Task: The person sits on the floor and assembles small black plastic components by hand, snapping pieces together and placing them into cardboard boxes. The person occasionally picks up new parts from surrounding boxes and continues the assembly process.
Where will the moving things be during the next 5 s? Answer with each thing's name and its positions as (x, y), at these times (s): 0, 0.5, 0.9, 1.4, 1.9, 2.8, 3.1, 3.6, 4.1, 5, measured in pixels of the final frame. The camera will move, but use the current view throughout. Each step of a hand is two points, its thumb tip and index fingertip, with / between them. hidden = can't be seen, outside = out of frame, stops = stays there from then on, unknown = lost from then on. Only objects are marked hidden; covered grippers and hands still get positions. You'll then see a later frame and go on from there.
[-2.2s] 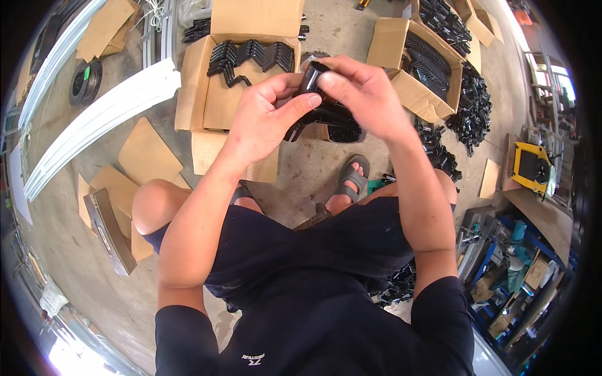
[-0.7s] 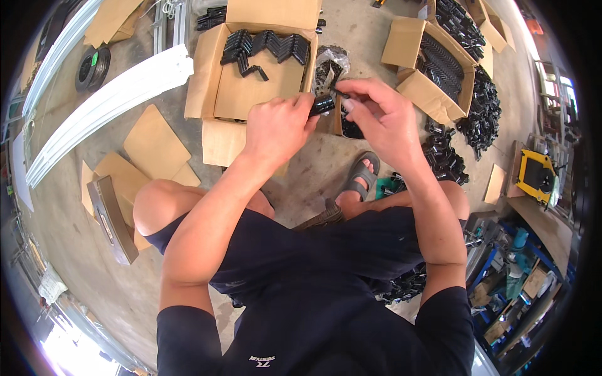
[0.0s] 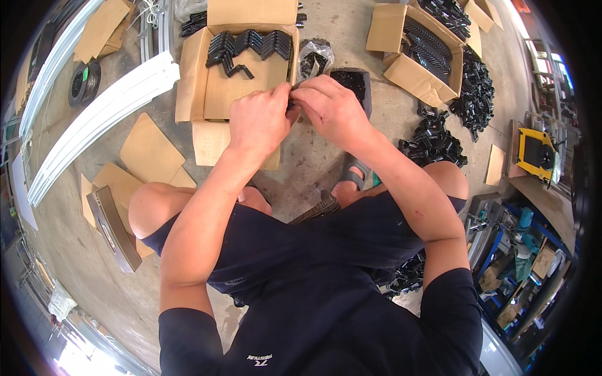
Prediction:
black hinged bracket assembly: (293, 97) (293, 92) (300, 83) (304, 81) (255, 65) (248, 55) (279, 56) (297, 64) (302, 59) (301, 55)
left hand: (293, 108)/(285, 97) (290, 105)/(282, 90) (306, 97)/(300, 82) (306, 86)/(294, 74) (245, 51)/(236, 47) (226, 43)/(230, 42) (258, 45)/(259, 42) (285, 58)/(276, 52) (293, 53)/(283, 48) unknown
right hand: (304, 104)/(297, 95) (306, 94)/(300, 77) (310, 83)/(300, 70) (310, 71)/(303, 67) (306, 74)/(305, 76) (309, 75)/(311, 72) (324, 33)/(321, 30) (318, 54)/(313, 52) (318, 55)/(313, 55) (316, 58)/(316, 57)

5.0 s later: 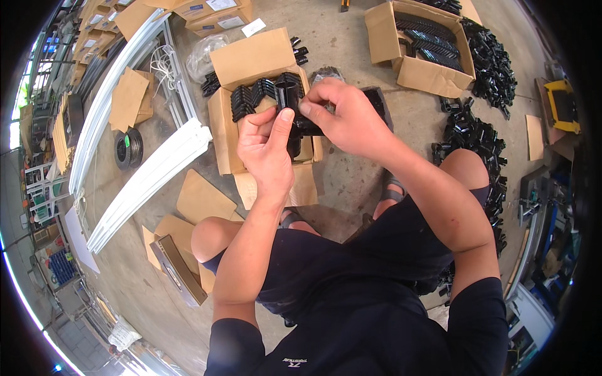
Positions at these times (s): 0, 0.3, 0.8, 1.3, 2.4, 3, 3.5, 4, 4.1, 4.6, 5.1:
black hinged bracket assembly: (293, 111) (295, 111) (295, 111) (292, 112) (489, 188) hidden hidden hidden hidden hidden hidden
black L-shaped bracket: (264, 118) (264, 118) (264, 118) (264, 118) (264, 118) (264, 118) (264, 118) (252, 119) (250, 119) (277, 125) (262, 128)
right hand: (306, 111)/(308, 107) (308, 108)/(312, 105) (308, 110)/(312, 106) (304, 110)/(309, 106) (492, 187)/(495, 191) (499, 164)/(504, 172) (274, 120)/(279, 107) (258, 120)/(264, 111) (259, 122)/(260, 113) (257, 121)/(258, 112) (254, 115)/(258, 107)

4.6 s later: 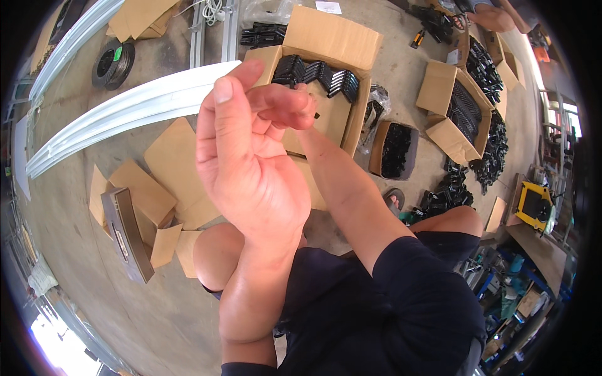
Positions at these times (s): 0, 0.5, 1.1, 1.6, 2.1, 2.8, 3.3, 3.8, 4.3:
black L-shaped bracket: hidden hidden (421, 136) (430, 149) (423, 131) (426, 126) (434, 130) (420, 127) (419, 135)
black L-shaped bracket: hidden hidden (443, 157) (470, 155) (458, 149) (455, 148) (444, 150) (453, 154) (450, 158)
left hand: (215, 93)/(255, 62) (252, 64)/(272, 51) (432, 149)/(428, 130) (429, 161)/(431, 138) (427, 137)/(422, 112) (434, 149)/(412, 94) (430, 162)/(430, 98) (414, 157)/(419, 143) (422, 164)/(422, 149)
right hand: (291, 99)/(295, 90) (299, 93)/(305, 87) (440, 167)/(450, 152) (468, 160)/(461, 142) (459, 152)/(457, 134) (448, 147)/(455, 142) (434, 157)/(432, 131) (441, 165)/(452, 135) (438, 168)/(448, 143)

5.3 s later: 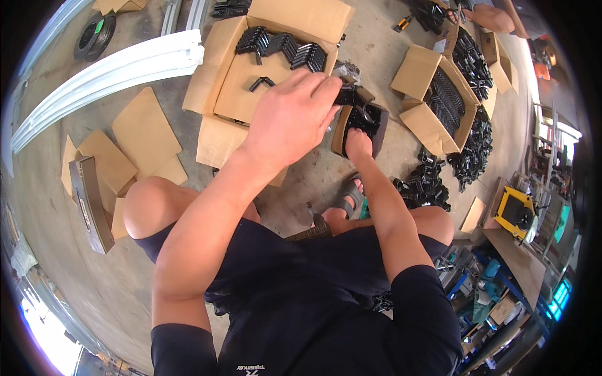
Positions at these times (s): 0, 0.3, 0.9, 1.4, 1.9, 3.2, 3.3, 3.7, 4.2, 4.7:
black L-shaped bracket: (361, 100) (352, 91) (354, 88) (366, 101) (360, 93) (357, 91) (357, 92) (355, 97) (355, 104) (358, 81)
left hand: (334, 110)/(338, 85) (327, 106)/(331, 85) (327, 107)/(325, 89) (332, 116)/(332, 96) (334, 116)/(335, 98) (334, 116)/(334, 104) (333, 116)/(334, 104) (333, 117)/(335, 102) (337, 114)/(336, 96) (349, 111)/(342, 87)
right hand: (351, 136)/(352, 136) (351, 143)/(352, 141) (360, 114)/(359, 110) (364, 117)/(365, 109) (363, 114)/(360, 103) (361, 117)/(360, 101) (361, 117)/(359, 101) (363, 114)/(362, 101) (358, 115)/(363, 85) (359, 108)/(357, 82)

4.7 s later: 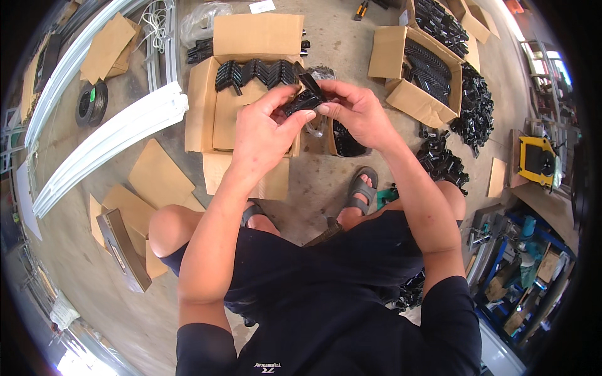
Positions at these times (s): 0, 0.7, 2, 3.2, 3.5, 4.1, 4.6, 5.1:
black L-shaped bracket: (298, 103) (286, 65) (306, 84) (285, 77) (289, 85) (286, 87) (289, 87) (296, 88)
black L-shaped bracket: (311, 85) (319, 97) (348, 102) (343, 101) (345, 102) (345, 100) (347, 101) (351, 99)
left hand: (308, 114)/(298, 95) (293, 92)/(291, 77) (314, 116)/(301, 97) (300, 110)/(296, 96) (303, 113)/(298, 100) (305, 113)/(302, 101) (305, 113)/(300, 101) (314, 117)/(309, 102)
right hand: (320, 108)/(312, 85) (328, 110)/(323, 81) (333, 117)/(341, 79) (333, 115)/(337, 74) (334, 115)/(340, 73) (332, 115)/(339, 73) (335, 117)/(342, 75) (337, 111)/(344, 75)

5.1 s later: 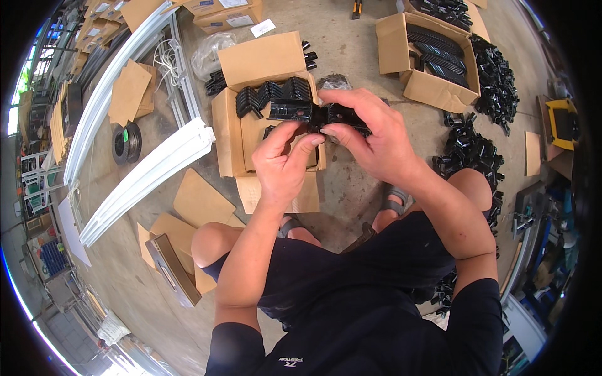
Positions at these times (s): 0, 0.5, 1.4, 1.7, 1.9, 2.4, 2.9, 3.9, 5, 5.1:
black L-shaped bracket: (293, 112) (295, 107) (198, 122) (205, 122) (215, 111) (267, 110) (285, 103) (288, 100) stops
black L-shaped bracket: (339, 115) (340, 112) (222, 99) (224, 98) (238, 90) (292, 93) (317, 92) (325, 90) (330, 93) (332, 92)
left hand: (316, 136)/(309, 122) (317, 134)/(310, 116) (212, 131)/(216, 114) (215, 130)/(221, 113) (226, 121)/(234, 105) (276, 121)/(284, 109) (299, 117)/(301, 101) (306, 115)/(306, 98) (310, 116)/(308, 101) (311, 116)/(308, 101)
right hand: (330, 129)/(325, 94) (330, 123)/(328, 88) (336, 128)/(339, 126) (334, 122)/(336, 121) (328, 109)/(327, 106) (319, 114)/(313, 105) (318, 104)/(316, 97) (327, 104)/(322, 95) stops

